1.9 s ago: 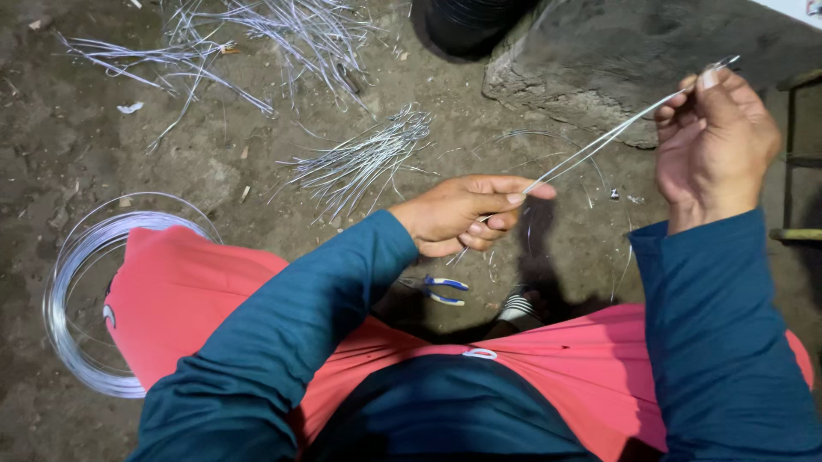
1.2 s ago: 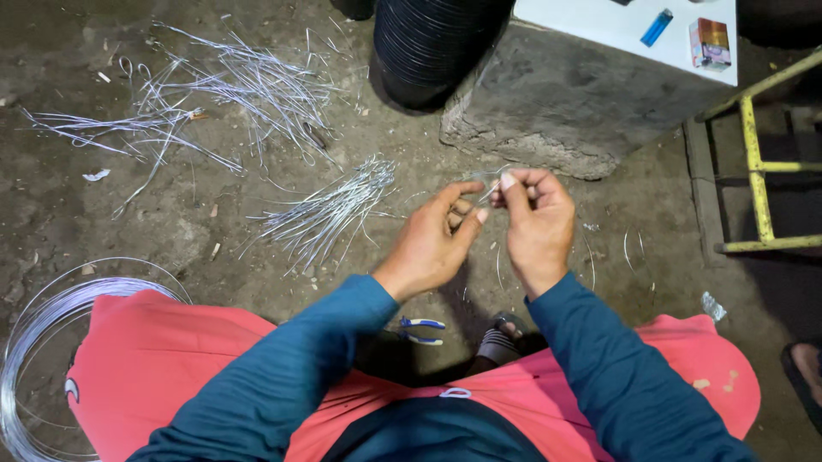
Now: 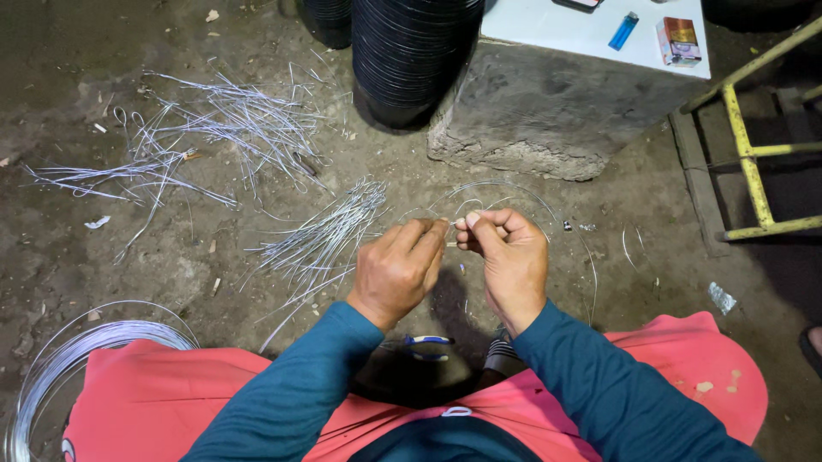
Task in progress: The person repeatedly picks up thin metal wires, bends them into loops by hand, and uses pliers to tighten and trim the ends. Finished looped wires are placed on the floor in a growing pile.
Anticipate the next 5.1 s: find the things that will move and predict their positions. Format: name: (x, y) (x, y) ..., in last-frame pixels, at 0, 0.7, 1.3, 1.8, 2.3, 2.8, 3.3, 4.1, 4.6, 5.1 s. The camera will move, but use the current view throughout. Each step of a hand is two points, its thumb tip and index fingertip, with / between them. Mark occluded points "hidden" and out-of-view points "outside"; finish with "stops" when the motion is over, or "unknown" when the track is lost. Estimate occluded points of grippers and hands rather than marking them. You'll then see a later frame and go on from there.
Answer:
thin silver wire strands: (448, 243) (457, 232) (445, 225) (430, 267) (444, 253) (445, 250) (444, 267) (446, 269) (430, 253) (429, 244)
left hand: (440, 240)/(446, 222) (447, 240)/(453, 237) (436, 232)/(441, 229) (441, 273)/(442, 263) (437, 258)/(440, 253) (435, 259)/(435, 250) (444, 273)/(445, 267) (436, 277)/(438, 268) (424, 258)/(424, 250) (422, 253)/(420, 245)
right hand: (475, 217)/(473, 220) (491, 224)/(481, 227) (467, 248)/(459, 232) (460, 259)/(461, 251) (461, 262)/(455, 263) (460, 259)/(466, 255) (459, 262)/(453, 264) (458, 258)/(459, 255) (445, 265)/(440, 265) (444, 259)/(444, 252)

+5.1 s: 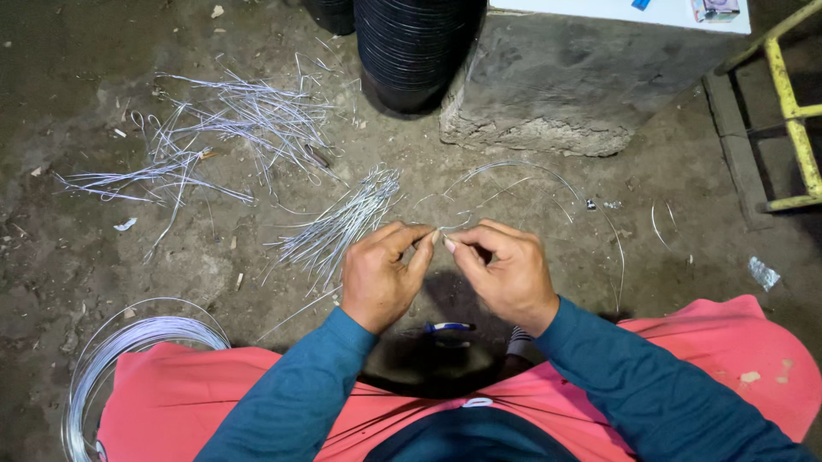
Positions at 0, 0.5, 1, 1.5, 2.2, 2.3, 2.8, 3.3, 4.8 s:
thin silver wire strands: (438, 231) (452, 259) (448, 251) (447, 265) (447, 267) (444, 266) (424, 268) (457, 293) (456, 282)
left hand: (431, 241)/(429, 232) (445, 266)/(445, 257) (437, 259)/(438, 253) (441, 273)/(443, 263) (443, 275)/(444, 267) (442, 270)/(441, 267) (442, 270)/(441, 264) (448, 303)/(453, 293) (440, 293)/(446, 283)
right hand: (455, 245)/(455, 239) (468, 254)/(472, 250) (484, 246)/(476, 226) (465, 271)/(467, 255) (471, 278)/(469, 260) (462, 282)/(464, 249) (464, 277)/(460, 262) (469, 289)/(472, 300) (467, 288)/(471, 294)

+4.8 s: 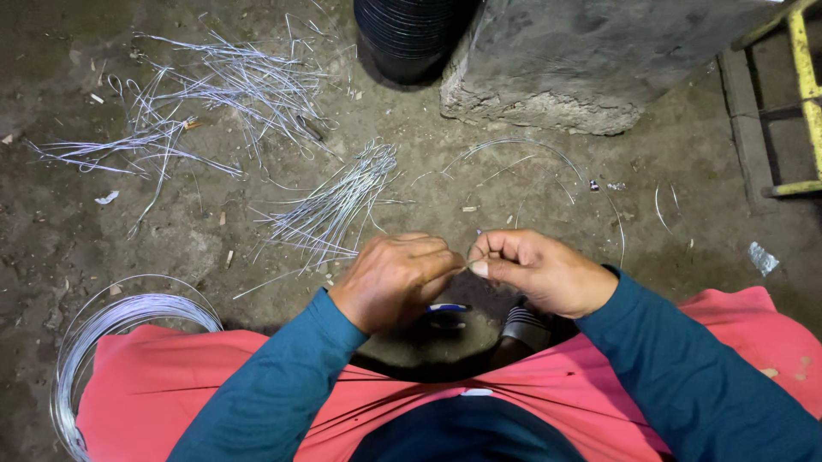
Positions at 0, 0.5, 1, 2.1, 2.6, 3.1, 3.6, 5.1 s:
thin silver wire strands: (462, 267) (462, 273) (462, 272) (442, 174) (460, 166) (448, 100) (471, 83) (494, 105)
pliers with blue and cream handles: (441, 314) (441, 314) (441, 314) (441, 314) (441, 314) (441, 314) (412, 305) (399, 232)
left hand: (446, 278)/(453, 268) (448, 282)/(451, 274) (447, 286)/(451, 274) (469, 256)/(470, 224) (451, 239)/(456, 236) (439, 224)/(446, 219) (408, 209)/(404, 196) (415, 214)/(411, 207)
right hand: (474, 273)/(478, 279) (478, 273)/(483, 285) (474, 278)/(477, 284) (475, 230)/(465, 232) (471, 222)/(461, 230) (445, 342)/(432, 306) (447, 331)/(435, 300) (461, 263)/(465, 242)

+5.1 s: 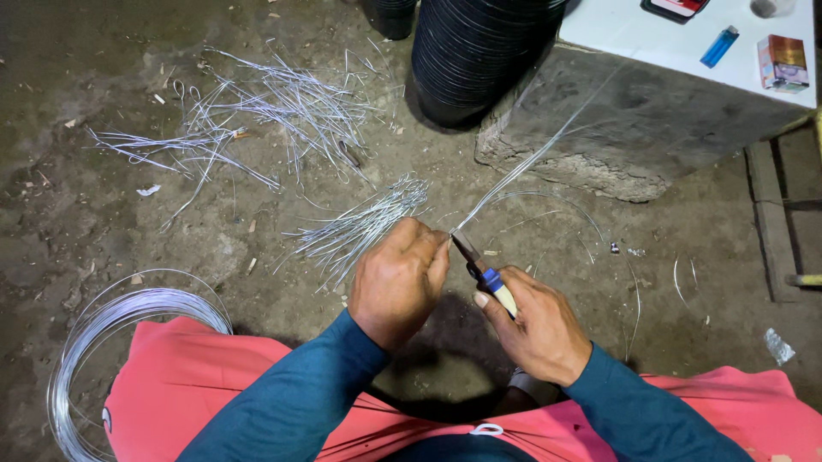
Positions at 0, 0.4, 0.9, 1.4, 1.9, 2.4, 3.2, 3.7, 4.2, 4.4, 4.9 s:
thin silver wire strands: (533, 159) (527, 157) (526, 159) (530, 153) (526, 159) (529, 157) (540, 157) (525, 155) (519, 154) (521, 159) (507, 191)
left hand: (447, 249)/(443, 241) (444, 247)/(445, 237) (445, 245)/(443, 239) (445, 246)/(442, 241) (446, 249)/(451, 253) (447, 247)/(456, 251) (446, 252)/(459, 262) (461, 262)/(448, 238) (448, 251)/(445, 238) stops
right hand: (480, 301)/(487, 281) (482, 300)/(491, 289) (482, 299)/(493, 294) (480, 304)/(482, 287) (481, 304)/(486, 290) (480, 310)/(486, 308) (483, 305)/(487, 287) (487, 292)/(490, 273) (479, 299)/(484, 286) (476, 306)/(471, 290) (477, 304)/(483, 283)

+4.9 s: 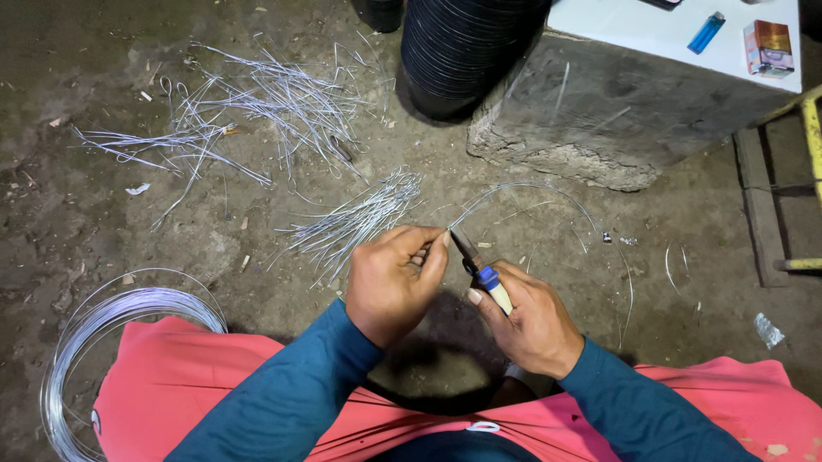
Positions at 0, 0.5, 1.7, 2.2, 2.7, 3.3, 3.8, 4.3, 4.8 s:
thin silver wire strands: (501, 184) (529, 170) (534, 171) (534, 174) (540, 170) (538, 177) (536, 172) (471, 152) (425, 195)
pliers with blue and cream handles: (482, 273) (480, 274) (480, 274) (484, 280) (488, 281) (485, 284) (486, 282) (501, 245) (493, 252)
left hand: (443, 243)/(440, 234) (441, 238)/(448, 242) (439, 237)/(446, 245) (436, 238)/(447, 247) (438, 243)/(448, 250) (439, 243)/(449, 252) (437, 244)/(445, 252) (454, 250)/(474, 248) (452, 253)/(461, 251)
right hand: (473, 298)/(478, 277) (472, 302)/(474, 298) (471, 304)/(473, 299) (474, 304)/(479, 296) (475, 306)/(479, 285) (470, 309)/(475, 296) (476, 305)/(477, 289) (471, 280)/(471, 269) (469, 286)/(473, 285)

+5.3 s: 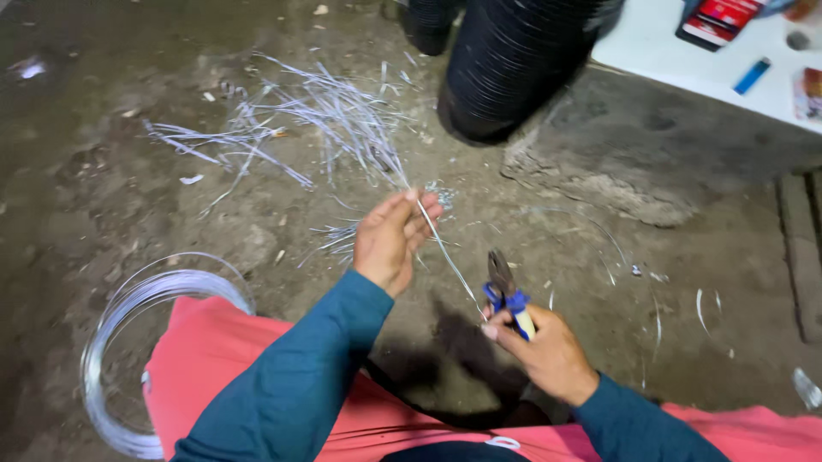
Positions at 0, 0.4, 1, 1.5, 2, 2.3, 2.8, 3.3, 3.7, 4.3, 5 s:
thin silver wire strands: (434, 234) (411, 230) (395, 199) (474, 244) (473, 252) (473, 250) (472, 250) (474, 268) (468, 251) (214, 144) (267, 146)
pliers with blue and cream handles: (507, 298) (496, 314) (502, 302) (514, 284) (512, 286) (512, 284) (510, 284) (516, 303) (518, 297) (485, 338) (471, 336)
left hand: (411, 197)/(421, 193) (363, 166)/(374, 162) (395, 178)/(404, 176) (470, 253)/(474, 251) (471, 259)/(473, 258) (473, 258)/(476, 255) (470, 257)/(476, 255) (474, 268)/(473, 274) (465, 258)/(468, 254) (304, 164)/(302, 149) (430, 271)/(435, 265)
right hand: (490, 331)/(494, 334) (481, 349)/(483, 348) (495, 324)/(504, 342) (508, 306)/(511, 290) (506, 306)/(510, 290) (504, 304)/(514, 299) (505, 306)/(514, 300) (509, 324)/(506, 339) (518, 321)/(525, 327) (501, 358)/(512, 356) (482, 348)/(488, 346)

